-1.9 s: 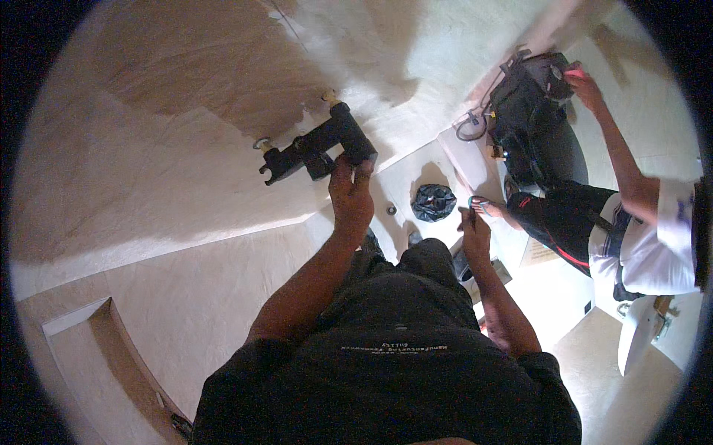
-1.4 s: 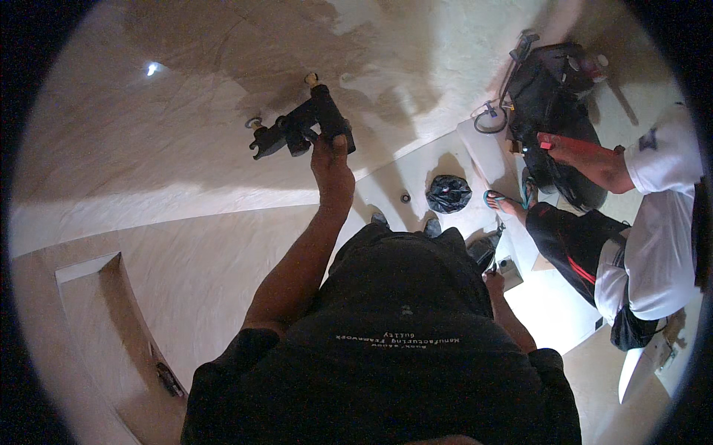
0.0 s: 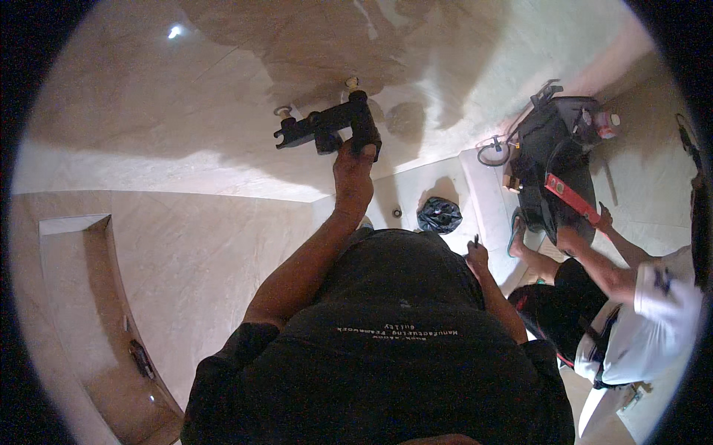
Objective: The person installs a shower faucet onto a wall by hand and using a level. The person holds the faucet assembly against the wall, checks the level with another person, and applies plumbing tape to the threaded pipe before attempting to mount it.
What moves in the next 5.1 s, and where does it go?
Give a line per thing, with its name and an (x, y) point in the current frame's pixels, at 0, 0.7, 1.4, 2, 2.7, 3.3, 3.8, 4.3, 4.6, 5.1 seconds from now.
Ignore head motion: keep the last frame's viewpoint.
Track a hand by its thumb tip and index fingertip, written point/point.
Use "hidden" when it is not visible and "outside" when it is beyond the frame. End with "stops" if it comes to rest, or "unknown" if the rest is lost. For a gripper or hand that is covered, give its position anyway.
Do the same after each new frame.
black shower faucet: (329, 120) (328, 116) (320, 126) (341, 123) (330, 117) (355, 126) (361, 130) (360, 131) (357, 131) (364, 132)
small metal wrench: (477, 240) hidden hidden hidden (457, 191) (480, 310) (481, 285) (482, 290) (480, 285) (477, 300)
left hand: (370, 145)/(370, 138) (358, 148)/(361, 137) (371, 155)/(369, 148) (393, 153)/(390, 147) (379, 137)/(380, 131) (409, 158)/(404, 147) (416, 162)/(404, 146) (414, 164)/(403, 147) (411, 164)/(400, 146) (413, 172)/(406, 151)
right hand: (463, 241)/(465, 249) (359, 132)/(360, 100) (376, 148)/(373, 121) (404, 148)/(398, 118) (450, 208)/(459, 188) (467, 314)/(472, 313) (475, 288)/(476, 288) (477, 289)/(476, 291) (475, 285)/(474, 286) (467, 304)/(471, 302)

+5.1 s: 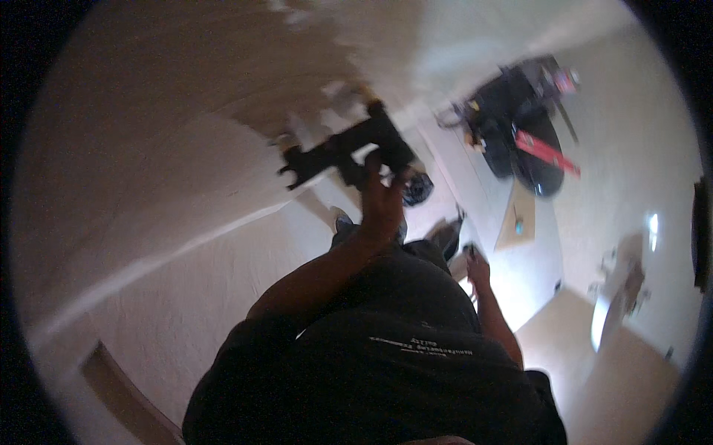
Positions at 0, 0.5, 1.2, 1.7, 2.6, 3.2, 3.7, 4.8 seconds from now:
black shower faucet: (343, 146) (346, 145) (352, 140) hidden hidden (314, 157) (320, 148) (368, 141)
small metal wrench: (471, 251) (445, 272) (435, 229) (404, 209) hidden hidden hidden hidden
green-handled screwdriver: hidden (413, 241) (413, 241) (413, 241) (411, 242) (429, 235) (463, 191) (321, 179)
left hand: (404, 173)/(391, 154) (395, 167)/(360, 139) (381, 157)/(326, 125) (393, 138)/(355, 108) (413, 124)/(400, 103) (345, 182)/(312, 146) (391, 163)/(383, 147) (415, 188)/(407, 160)
right hand: (464, 259)/(466, 255) (443, 275)/(442, 274) (434, 232)/(434, 232) (401, 211)/(401, 212) (404, 246)/(408, 248) (426, 242)/(426, 239) (464, 205)/(459, 191) (330, 199)/(335, 192)

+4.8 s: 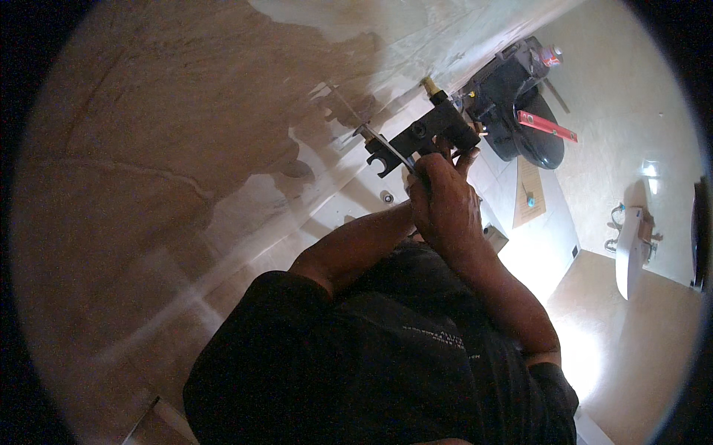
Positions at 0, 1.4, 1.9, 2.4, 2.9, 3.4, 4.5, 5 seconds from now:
black shower faucet: (420, 133) (426, 135) (427, 133) (425, 134) (424, 134) (424, 134) (412, 133) (383, 132)
green-handled screwdriver: (405, 162) (411, 159) (406, 153) (448, 144) (447, 117) (447, 118) (520, 163) (506, 172)
left hand: (469, 172)/(457, 149) (469, 184)/(461, 160) (469, 185)/(463, 162) (472, 180)/(465, 158) (467, 182)/(463, 155) (472, 182)/(464, 156) (468, 153)/(459, 141) (448, 145)/(442, 138)
right hand: (419, 180)/(424, 172) (425, 173)/(428, 165) (417, 168)/(422, 166) (451, 161)/(457, 157) (454, 131)/(462, 131) (454, 134)/(461, 133) (519, 174)/(519, 173) (504, 179)/(500, 180)

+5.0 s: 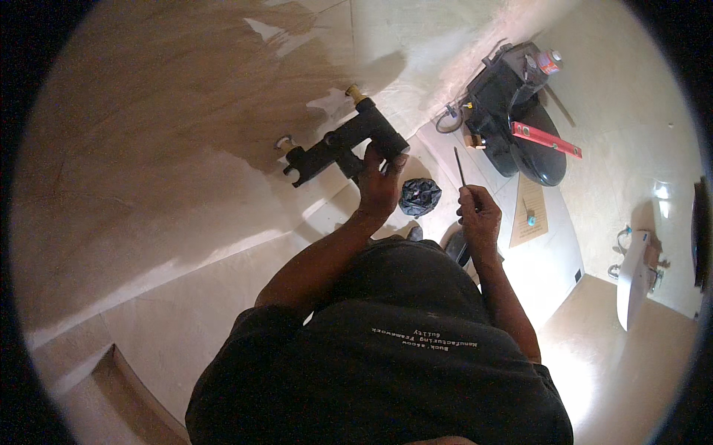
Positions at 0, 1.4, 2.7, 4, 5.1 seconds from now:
black shower faucet: (341, 141) (333, 140) (326, 148) stops
green-handled screwdriver: (463, 182) (451, 157) (443, 308) (473, 303) (464, 258)
left hand: (398, 154)/(394, 147) (391, 153)/(392, 149) outside unknown
right hand: (463, 191)/(461, 192) (442, 170)/(444, 176) (434, 304)/(433, 306) (467, 297)/(466, 299) (457, 264)/(457, 263)

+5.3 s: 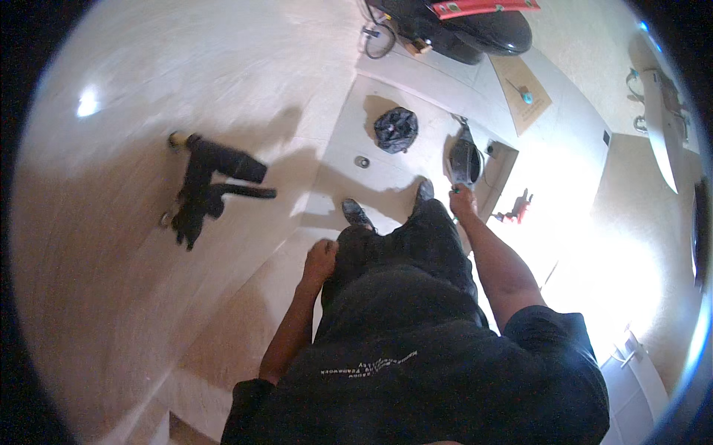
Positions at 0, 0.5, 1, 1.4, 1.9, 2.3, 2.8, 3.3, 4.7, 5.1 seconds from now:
black shower faucet: (203, 184) (203, 184) (203, 184) (203, 184) (203, 184) (207, 182) (204, 185) (205, 186) (218, 215) (225, 217)
green-handled screwdriver: (460, 184) (426, 171) (414, 151) (413, 144) stops
left hand: (339, 242)/(332, 244) (384, 286)/(356, 269) (392, 286)/(357, 272) (377, 278)/(346, 264) (346, 241)/(342, 236) (238, 246)/(243, 238) (231, 248)/(237, 237) (190, 247)/(203, 232) (188, 255)/(203, 233) (194, 255)/(199, 232)
right hand: (451, 191)/(453, 188) (420, 156)/(423, 155) (415, 138)/(416, 138) (418, 166)/(419, 165) (389, 154)/(386, 150) (234, 144)/(237, 141) (223, 166)/(225, 152) (223, 162)/(225, 144) (235, 209)/(237, 189) (238, 204)/(236, 183)

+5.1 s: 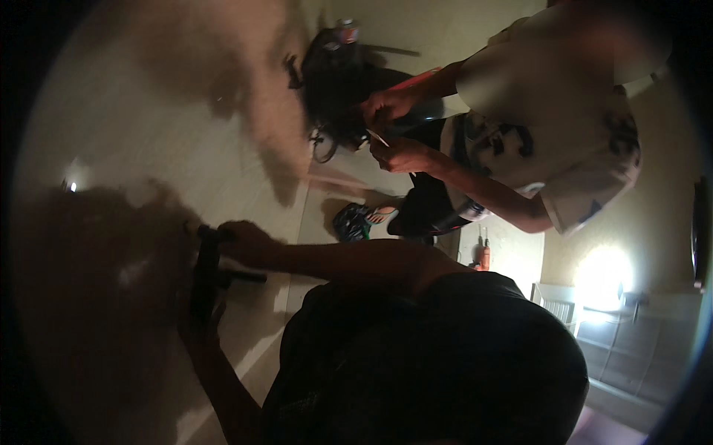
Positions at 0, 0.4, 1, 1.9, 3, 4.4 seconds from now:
black shower faucet: (208, 273) (210, 279) (248, 312) (230, 267) (228, 270) (219, 257)
left hand: (183, 294)/(187, 284) (183, 310)/(189, 296) (218, 357)/(225, 336) (196, 300)/(210, 293) (192, 302)/(204, 290) (185, 286)/(200, 277)
right hand: (220, 249)/(218, 237) (225, 255)/(220, 245) (276, 287)/(262, 276) (249, 244)/(241, 237) (247, 244)/(239, 236) (235, 236)/(230, 225)

